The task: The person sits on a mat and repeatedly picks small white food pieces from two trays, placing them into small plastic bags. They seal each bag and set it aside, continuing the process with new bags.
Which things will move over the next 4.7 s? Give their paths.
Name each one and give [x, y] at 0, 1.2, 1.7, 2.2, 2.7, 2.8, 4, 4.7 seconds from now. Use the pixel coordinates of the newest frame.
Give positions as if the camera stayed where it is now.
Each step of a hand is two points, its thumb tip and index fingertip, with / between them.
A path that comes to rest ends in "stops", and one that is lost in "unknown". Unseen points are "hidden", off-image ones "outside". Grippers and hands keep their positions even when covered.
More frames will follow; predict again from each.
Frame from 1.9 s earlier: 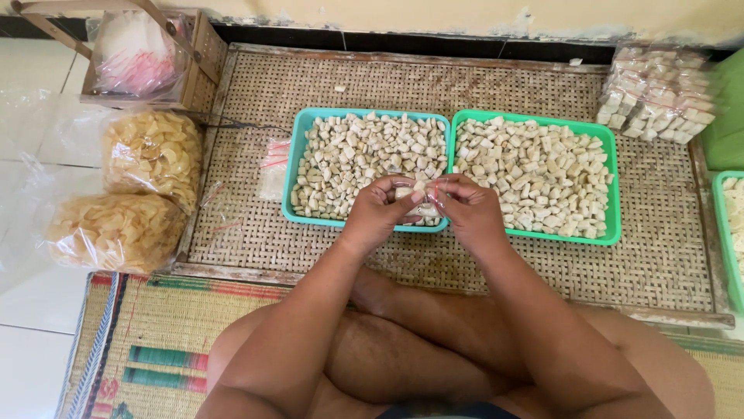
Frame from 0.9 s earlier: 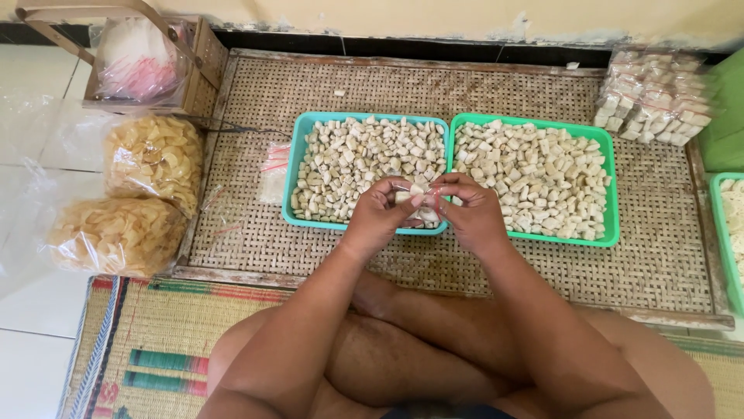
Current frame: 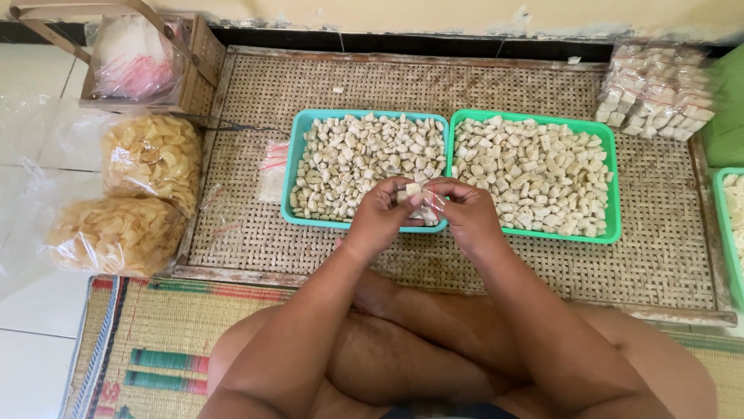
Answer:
right hand: [426, 199]/[425, 197] [431, 200]/[430, 183] [434, 194]/[427, 182] [433, 198]/[434, 181] [435, 195]/[438, 182] [433, 194]/[436, 182] [425, 199]/[427, 194] [425, 199]/[423, 189]

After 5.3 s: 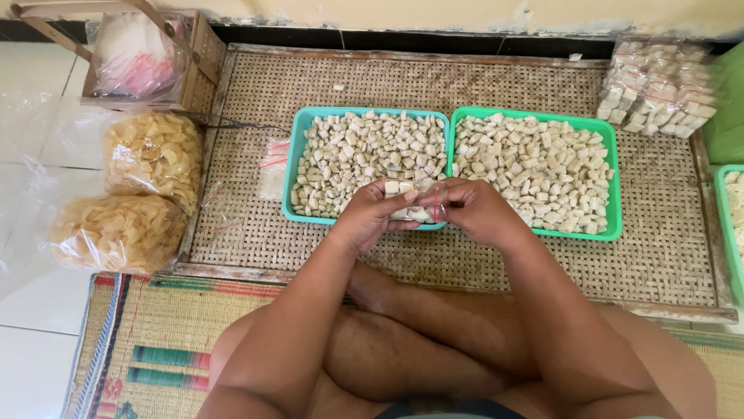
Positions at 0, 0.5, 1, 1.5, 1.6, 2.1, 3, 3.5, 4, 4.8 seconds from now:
small clear zip bag of white food pieces: [414, 200] [367, 165] [342, 148] [341, 144] [341, 146] [378, 166] [407, 189] [405, 189] [402, 190] [402, 195]
small white food piece: hidden hidden hidden hidden [397, 161] [426, 162] [416, 179] [412, 174] [410, 174] [412, 182]
left hand: [418, 192]/[415, 187] [368, 159]/[366, 153] [335, 143]/[334, 138] [333, 140]/[334, 137] [333, 140]/[334, 138] [374, 156]/[372, 154] [408, 180]/[405, 178] [408, 179]/[406, 175] [408, 183]/[401, 177] [409, 184]/[402, 182]
right hand: [428, 214]/[420, 201] [447, 182]/[441, 168] [413, 190]/[410, 179] [398, 166]/[394, 155] [399, 168]/[395, 155] [427, 171]/[427, 152] [423, 186]/[425, 174] [426, 182]/[426, 177] [417, 190]/[419, 185] [420, 203]/[417, 210]

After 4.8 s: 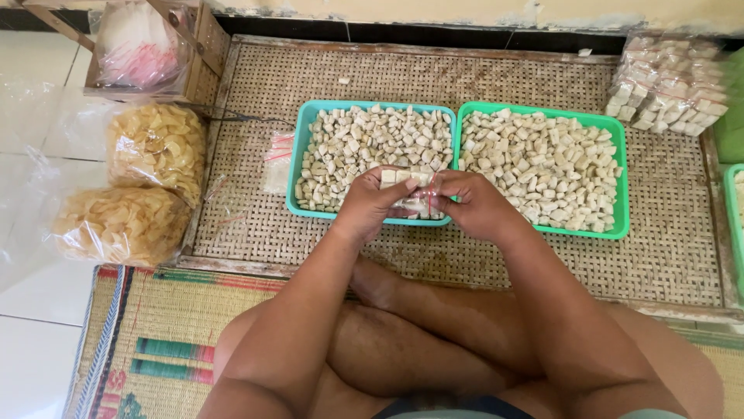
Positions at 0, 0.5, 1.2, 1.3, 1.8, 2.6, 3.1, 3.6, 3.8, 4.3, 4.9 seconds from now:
small clear zip bag of white food pieces: [409, 191] [372, 161] [369, 161] [370, 161] [394, 177] [402, 181] [400, 180] [394, 175] [377, 166] [377, 164] [368, 159]
small white food piece: [420, 178] [375, 149] [373, 147] [375, 147] hidden hidden hidden hidden hidden hidden hidden
left hand: [417, 180]/[409, 178] [373, 152]/[367, 148] [371, 148]/[364, 145] [372, 149]/[365, 147] [397, 165]/[389, 163] [408, 170]/[401, 170] [403, 169]/[396, 168] [396, 164]/[389, 161] [379, 155]/[372, 149] [376, 155]/[367, 147] [365, 149]/[358, 144]
right hand: [427, 199]/[424, 206] [445, 176]/[439, 168] [438, 201]/[438, 194] [438, 196]/[437, 188] [427, 180]/[432, 166] [419, 188]/[421, 181] [421, 184]/[420, 180] [423, 179]/[418, 174] [439, 171]/[436, 167] [429, 201]/[430, 194] [434, 195]/[430, 185]

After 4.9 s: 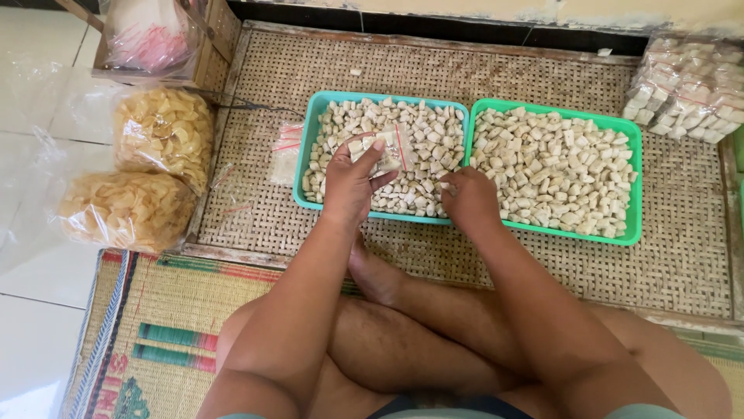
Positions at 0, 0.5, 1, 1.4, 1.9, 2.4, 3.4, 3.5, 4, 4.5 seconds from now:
small clear zip bag of white food pieces: [381, 152] [375, 148] [376, 147] [394, 161] [410, 169] [408, 171] [428, 205] [428, 204] [429, 195] [515, 213]
small white food piece: hidden hidden [428, 184] [438, 166] [438, 172] hidden hidden hidden hidden hidden
left hand: [380, 142]/[372, 136] [375, 138]/[366, 134] [375, 139]/[366, 135] [396, 148]/[386, 144] [411, 158]/[403, 152] [411, 161]/[404, 157] [434, 190]/[432, 182] [432, 185]/[430, 180] [426, 168]/[425, 168] [426, 182]/[425, 181]
right hand: [445, 192]/[442, 182] [434, 197]/[433, 194] [439, 184]/[436, 181] [441, 169]/[444, 159] [433, 171]/[437, 164] [430, 183]/[435, 170] [442, 188]/[439, 184] [442, 186]/[440, 183] [435, 176]/[433, 172] [523, 201]/[523, 193]

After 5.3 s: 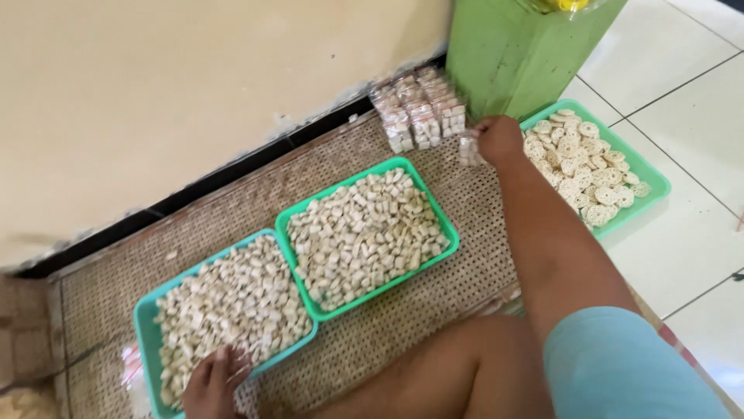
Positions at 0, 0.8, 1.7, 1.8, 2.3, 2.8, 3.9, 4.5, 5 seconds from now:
small clear zip bag of white food pieces: [472, 148] [455, 125] hidden hidden hidden hidden hidden hidden hidden
left hand: [219, 349]/[233, 351] [229, 359]/[239, 363] outside outside outside outside outside outside/[237, 415] outside/[242, 407]
right hand: [482, 136]/[473, 133] [452, 125]/[451, 117] [267, 365]/[257, 343] [248, 364]/[241, 340] [297, 363]/[288, 338] [326, 366]/[321, 343] [319, 373]/[316, 352] [262, 413]/[264, 412] [253, 416]/[251, 410]

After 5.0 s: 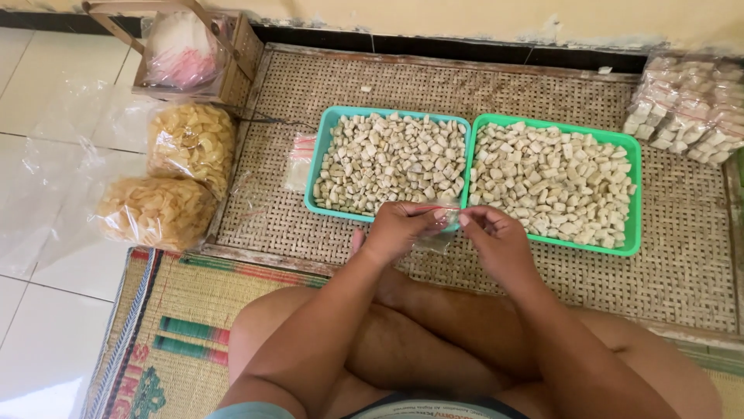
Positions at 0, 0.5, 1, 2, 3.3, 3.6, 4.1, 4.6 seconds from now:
small clear zip bag with red strip: [439, 228] [445, 236] [445, 247] [445, 240] [336, 155] [421, 197] [444, 217] [451, 216]
small white food piece: hidden hidden hidden hidden [379, 158] [451, 191] [448, 219] [455, 212]
left hand: [444, 213]/[441, 210] [453, 244]/[446, 234] [446, 247]/[447, 243] [446, 260]/[440, 226] [353, 166]/[331, 152] [425, 213]/[409, 184] [455, 244]/[439, 188] [447, 203]/[449, 208]
right hand: [463, 220]/[460, 215] [452, 240]/[449, 232] [456, 263]/[442, 235] [464, 252]/[445, 222] [387, 160]/[390, 150] [458, 196]/[460, 181] [457, 225]/[459, 218] [469, 214]/[470, 204]

